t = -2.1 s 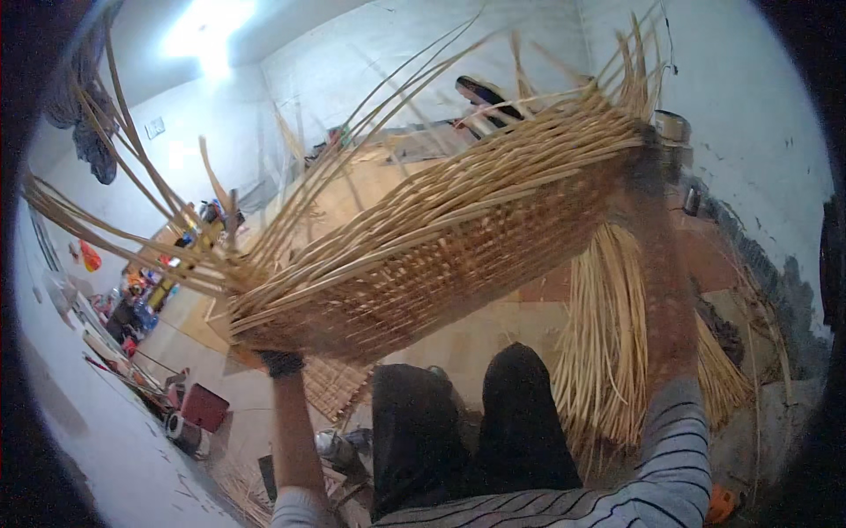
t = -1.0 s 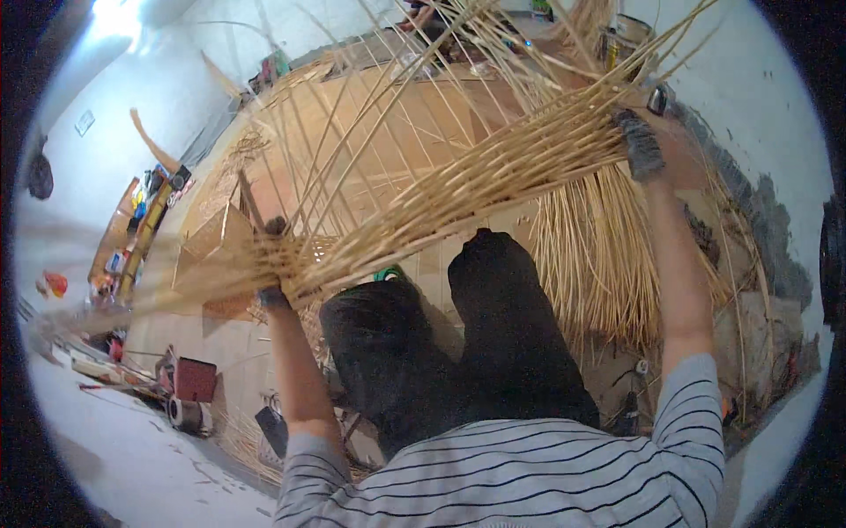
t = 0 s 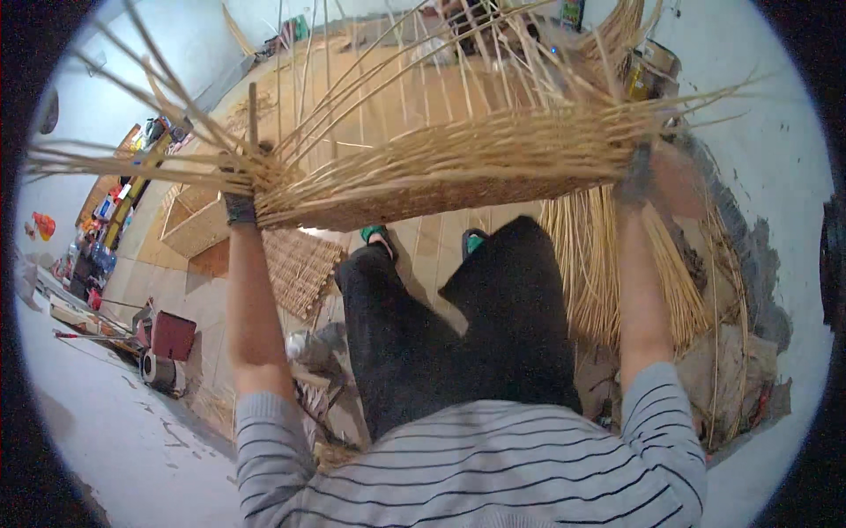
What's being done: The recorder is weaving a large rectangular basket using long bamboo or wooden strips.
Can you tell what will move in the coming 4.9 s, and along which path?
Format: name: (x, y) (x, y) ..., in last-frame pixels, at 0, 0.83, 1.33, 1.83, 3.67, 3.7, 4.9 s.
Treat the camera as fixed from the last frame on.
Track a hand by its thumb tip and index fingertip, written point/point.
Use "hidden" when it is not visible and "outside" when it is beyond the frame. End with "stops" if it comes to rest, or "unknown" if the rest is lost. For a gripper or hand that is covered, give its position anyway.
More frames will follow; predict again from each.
unfinished rectangular wicker basket: (443, 172) (450, 242) (443, 247) (457, 221) (461, 242) stops
tape measure: (635, 398) (635, 398) (635, 398) (635, 398) (590, 117) (593, 116) (579, 138)
left hand: (224, 167)/(243, 153) (554, 210)/(555, 168) (559, 231)/(554, 197) (566, 211)/(568, 180) (314, 162)/(317, 171) (307, 162)/(314, 171) (319, 161)/(319, 163)
right hand: (643, 142)/(634, 132) (579, 185)/(582, 173) (579, 208)/(578, 199) (656, 419)/(653, 426) (580, 115)/(585, 113) (581, 112)/(586, 111) (574, 134)/(570, 135)

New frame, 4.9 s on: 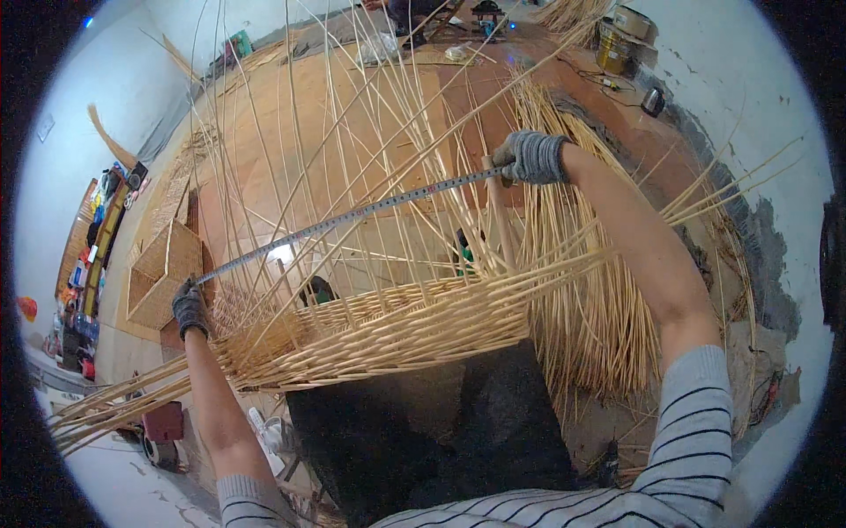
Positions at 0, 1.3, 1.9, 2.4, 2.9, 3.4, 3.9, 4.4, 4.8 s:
unfinished rectangular wicker basket: (383, 330) (383, 330) (383, 330) (387, 333) (384, 340) (371, 335) (328, 316) (547, 270) (541, 259)
tape measure: (516, 166) (529, 175) (583, 331) hidden hidden hidden hidden hidden hidden
left hand: (194, 283)/(197, 281) (198, 285)/(195, 282) (347, 324)/(344, 301) (485, 326)/(475, 277) (482, 325)/(475, 283) (513, 269)/(500, 254) (446, 236)/(444, 223) (533, 333)/(503, 210) (359, 208)/(393, 210)
right hand: (507, 178)/(502, 179) (516, 184)/(514, 192) (572, 362)/(577, 355) (537, 193)/(538, 176) (471, 148)/(471, 174) (468, 177)/(465, 178) (575, 257)/(563, 249) (692, 311)/(696, 278) (692, 326)/(708, 259)

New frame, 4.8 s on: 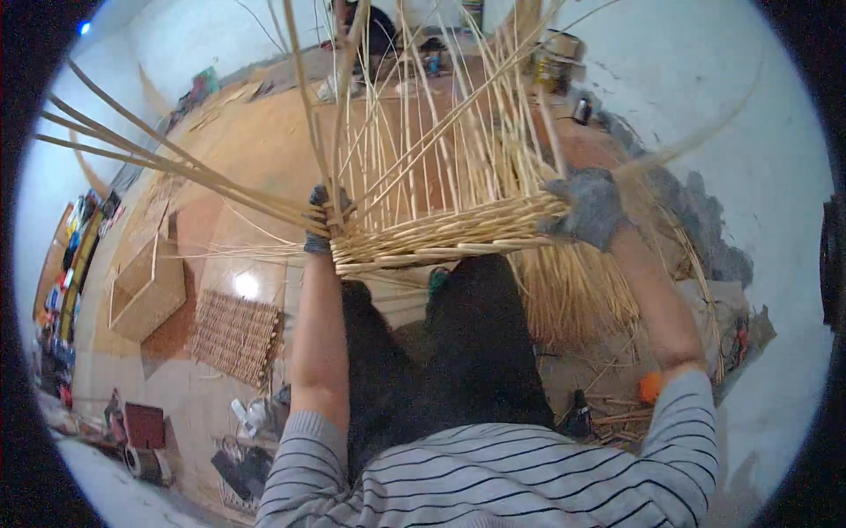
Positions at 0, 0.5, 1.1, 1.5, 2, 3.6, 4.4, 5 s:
unfinished rectangular wicker basket: (443, 231) (431, 245) (416, 247) (400, 297) (400, 305) (408, 301) (391, 309) (395, 311)
left hand: (306, 191)/(325, 191) (299, 218)/(313, 207) (264, 249)/(279, 233) (267, 306)/(273, 294) (289, 307)/(298, 296) (297, 299)/(304, 291) (293, 309)/(289, 301) (326, 366)/(299, 344)
right hand: (544, 234)/(549, 188) (514, 168)/(537, 165) (512, 165)/(522, 173) (475, 224)/(494, 229) (341, 216)/(345, 210) (370, 230)/(369, 222) (346, 271)/(334, 263) (391, 234)/(387, 241)

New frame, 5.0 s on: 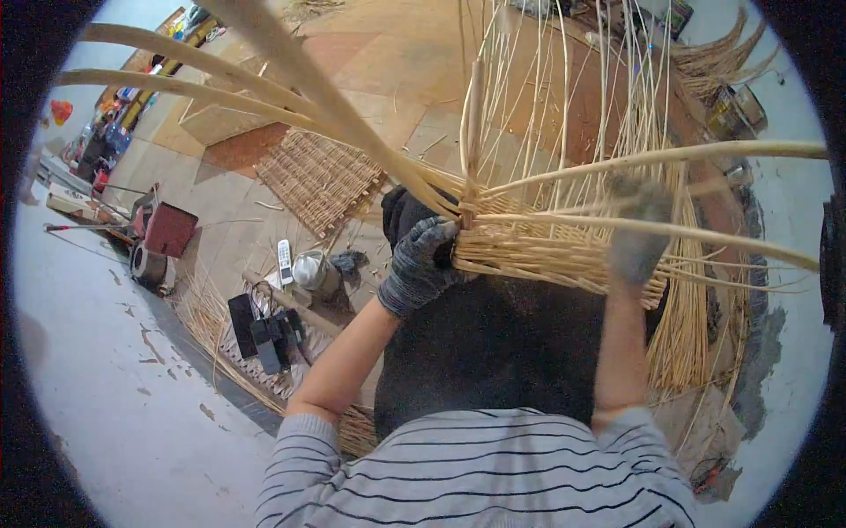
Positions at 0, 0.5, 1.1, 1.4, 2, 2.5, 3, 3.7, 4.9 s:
unfinished rectangular wicker basket: (549, 248) (553, 264) (548, 243) (516, 233) (525, 246) (546, 252) (535, 251) (537, 246) (551, 257)
left hand: (468, 264)/(459, 226) (503, 247)/(507, 236) (522, 223)/(503, 216) (501, 205)/(479, 211) (514, 201)/(481, 204) (580, 185)/(584, 180) (567, 245)/(547, 238) (607, 210)/(579, 211) (503, 244)/(468, 217)
right hand: (634, 190)/(622, 192) (606, 229)/(593, 245) (608, 221)/(602, 216) (517, 89)/(512, 80) (620, 199)/(619, 208) (627, 213)/(616, 216) (664, 235)/(659, 242) (686, 234)/(683, 214) (609, 287)/(604, 276)

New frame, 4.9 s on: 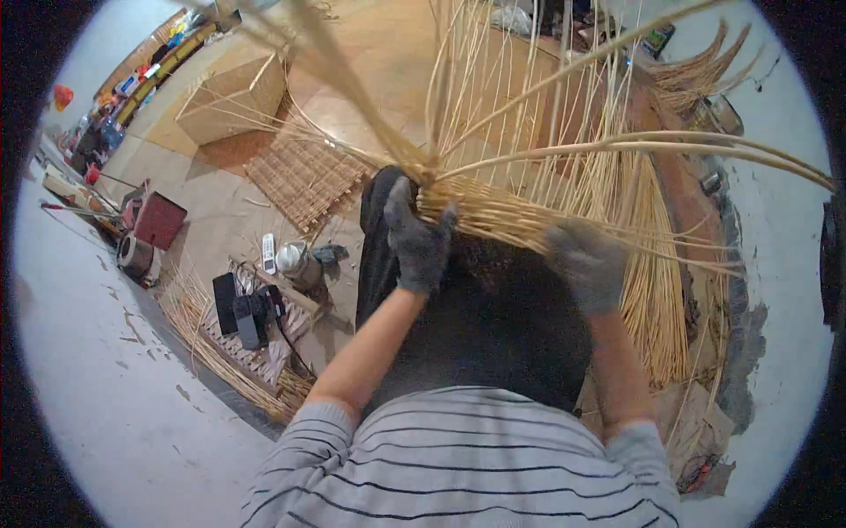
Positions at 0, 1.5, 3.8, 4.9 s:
left hand: (458, 204)/(428, 181) (454, 190)/(425, 168) (500, 197)/(481, 198) (569, 213)/(536, 207)
right hand: (559, 237)/(554, 229) (503, 187)/(506, 171) (558, 132)/(558, 129) (660, 204)/(660, 208)

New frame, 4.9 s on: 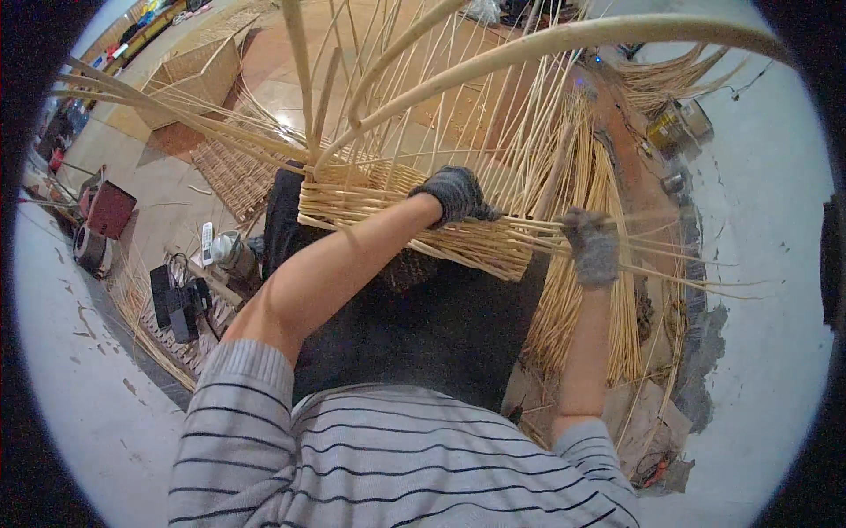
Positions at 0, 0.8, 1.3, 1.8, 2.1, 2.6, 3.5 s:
unfinished rectangular wicker basket: (416, 218) (405, 216) (414, 212) (405, 208) (409, 213) (401, 211) (419, 210)
left hand: (495, 213)/(460, 205) (486, 211)/(458, 184) (341, 188)/(351, 161) (341, 209)/(336, 175) (382, 199)/(365, 197) (368, 185)/(358, 190) (558, 231)/(549, 230)
right hand: (600, 210)/(600, 214) (594, 222)/(588, 220) (308, 168)/(318, 159) (479, 193)/(483, 193) (443, 158)/(450, 154) (487, 179)/(481, 188) (582, 226)/(572, 211)

